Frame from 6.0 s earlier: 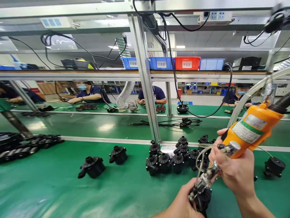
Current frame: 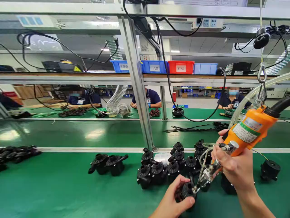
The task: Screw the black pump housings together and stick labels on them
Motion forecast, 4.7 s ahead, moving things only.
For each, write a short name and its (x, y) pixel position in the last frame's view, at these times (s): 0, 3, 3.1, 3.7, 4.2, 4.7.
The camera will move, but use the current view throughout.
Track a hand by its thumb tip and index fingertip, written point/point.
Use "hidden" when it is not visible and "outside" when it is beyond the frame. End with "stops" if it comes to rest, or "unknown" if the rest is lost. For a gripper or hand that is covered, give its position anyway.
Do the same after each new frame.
orange electric screwdriver: (242, 134) (264, 138) (244, 135) (229, 136) (215, 139) (250, 136)
black pump housing: (188, 193) (188, 198) (187, 199) (187, 200) (188, 201) (193, 203)
left hand: (194, 203)/(190, 186) (193, 205)/(183, 183) (194, 209)/(188, 185) (196, 209)/(191, 187) (196, 209)/(189, 186) outside/(195, 193)
right hand: (212, 151)/(222, 134) (223, 148)/(235, 136) (215, 148)/(226, 135) (203, 150)/(212, 139) (194, 153)/(204, 145) (218, 158)/(224, 141)

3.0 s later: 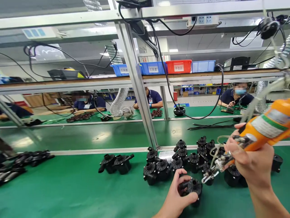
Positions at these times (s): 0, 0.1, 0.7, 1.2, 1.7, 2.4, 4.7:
orange electric screwdriver: (261, 130) (242, 128) (227, 130) (215, 134) (247, 129) (231, 134) (251, 127)
black pump housing: (192, 190) (192, 191) (191, 192) (192, 193) (198, 195) (199, 195) hidden
black pump housing: (123, 164) (123, 164) (123, 164) (123, 164) (123, 164) (123, 164) (195, 192)
left hand: (197, 196)/(187, 177) (198, 200)/(192, 179) (201, 200)/(195, 181) (200, 200)/(193, 180) (209, 215)/(198, 186) (208, 216)/(198, 186) (192, 195)/(193, 180)
right hand: (222, 142)/(233, 130) (214, 142)/(225, 130) (203, 144)/(212, 134) (194, 148)/(204, 141) (217, 151)/(222, 135) (202, 156)/(211, 136) (220, 142)/(228, 129)

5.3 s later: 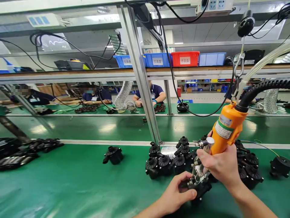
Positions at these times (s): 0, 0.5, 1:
orange electric screwdriver: (223, 133) (225, 132) (257, 135)
black pump housing: (198, 188) (202, 194) (204, 203)
left hand: (198, 195)/(196, 182) (197, 203)/(194, 178) outside/(204, 189)
right hand: (198, 149)/(209, 140) (202, 145)/(213, 135) (216, 156)/(226, 134)

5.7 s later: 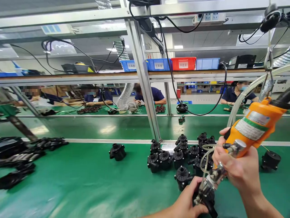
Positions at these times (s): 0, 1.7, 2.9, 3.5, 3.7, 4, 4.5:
orange electric screwdriver: (247, 133) (252, 127) (223, 133) (265, 128) (251, 129) (229, 131) (211, 138)
black pump housing: (205, 199) (198, 190) (198, 190) (201, 189) (200, 188) (201, 190) (200, 193)
left hand: (212, 217)/(209, 184) (201, 200)/(196, 177) (203, 199)/(198, 180) (208, 209)/(199, 178) (210, 208)/(202, 178) (209, 206)/(204, 172) (211, 204)/(205, 175)
right hand: (214, 150)/(222, 134) (221, 138)/(231, 126) (200, 147)/(207, 140) (233, 141)/(243, 130) unknown

